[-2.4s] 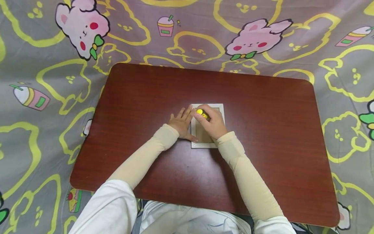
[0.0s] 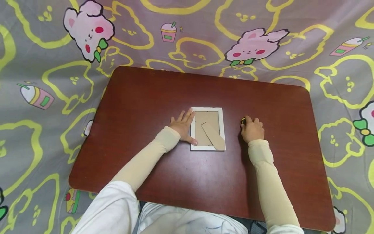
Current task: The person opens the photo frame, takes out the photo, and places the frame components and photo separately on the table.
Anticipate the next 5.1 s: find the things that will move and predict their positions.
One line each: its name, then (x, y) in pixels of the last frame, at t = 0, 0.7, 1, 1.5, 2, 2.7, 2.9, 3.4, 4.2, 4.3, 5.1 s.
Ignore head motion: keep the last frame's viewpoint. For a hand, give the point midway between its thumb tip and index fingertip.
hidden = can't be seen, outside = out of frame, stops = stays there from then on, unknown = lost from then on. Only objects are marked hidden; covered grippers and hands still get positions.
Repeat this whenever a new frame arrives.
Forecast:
black and yellow screwdriver: (244, 122) (256, 139) stops
wooden photo frame: (207, 129) (208, 128) (208, 128) (210, 126) (208, 127) (207, 125) (207, 125) (205, 123) (204, 122) (204, 122) (202, 116)
brown backing board with stand: (207, 129) (211, 129) (212, 130) (215, 129) (212, 130) (212, 121) (212, 120) (209, 120) (207, 120) (207, 119) (204, 117)
left hand: (196, 127) (196, 127) (195, 127) (198, 128) (202, 124) (221, 127) (221, 128) (219, 128) (214, 124) (213, 123) (210, 117)
right hand: (245, 120) (222, 137) (222, 137) (224, 134) (220, 135) (220, 134) (222, 134) (220, 127) (218, 124) (217, 124) (213, 127)

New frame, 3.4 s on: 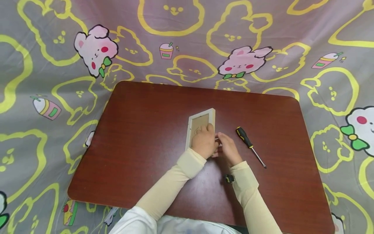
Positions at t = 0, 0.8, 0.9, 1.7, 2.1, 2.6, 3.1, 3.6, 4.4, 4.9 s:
wooden photo frame: (201, 131) (200, 130) (199, 130) (197, 124) (198, 121) (199, 118) (207, 128) (212, 131) (218, 141) (220, 143)
white photo with plant picture: hidden hidden hidden hidden hidden hidden (207, 132) (212, 134) (220, 143) (223, 145)
clear plastic pane: hidden hidden hidden hidden hidden hidden (207, 128) (212, 132) (217, 141) (219, 142)
left hand: (214, 135) (210, 132) (209, 131) (206, 126) (202, 123) (200, 120) (199, 120) (198, 124) (203, 135) (206, 138)
right hand: (215, 135) (213, 132) (212, 132) (209, 135) (210, 135) (212, 136) (214, 136) (222, 139) (230, 147) (232, 150)

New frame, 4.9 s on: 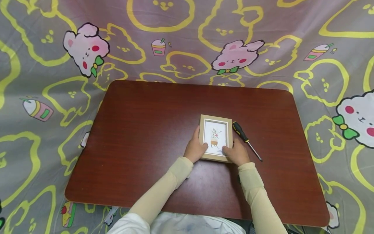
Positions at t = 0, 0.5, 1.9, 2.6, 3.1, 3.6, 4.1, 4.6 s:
wooden photo frame: (216, 138) (215, 139) (192, 114) (186, 109) (185, 106) stops
white photo with plant picture: (215, 138) (214, 138) (203, 125) (203, 125) (203, 125) (203, 125) (207, 135) (212, 139)
left hand: (202, 134) (201, 136) (186, 118) (181, 117) (179, 115) (177, 114) (175, 121) (204, 138)
right hand: (228, 145) (229, 144) (205, 120) (194, 121) (192, 119) (192, 119) (218, 127) (223, 141)

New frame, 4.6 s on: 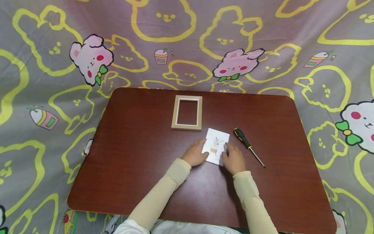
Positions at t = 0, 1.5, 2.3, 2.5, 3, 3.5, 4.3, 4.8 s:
brown backing board with stand: (201, 157) (201, 157) (201, 157) (201, 157) (201, 157) (201, 157) (205, 170) (188, 173)
white photo with plant picture: (215, 146) (217, 151) (217, 151) (217, 151) (217, 151) (216, 150) (214, 153) (200, 156)
clear plastic pane: (215, 146) (218, 135) (219, 123) (219, 120) stops
left hand: (206, 145) (211, 145) (214, 132) (213, 129) (212, 130) (207, 134) (202, 149) (188, 153)
right hand: (225, 147) (223, 146) (222, 132) (222, 128) (221, 128) (229, 138) (224, 154) (210, 158)

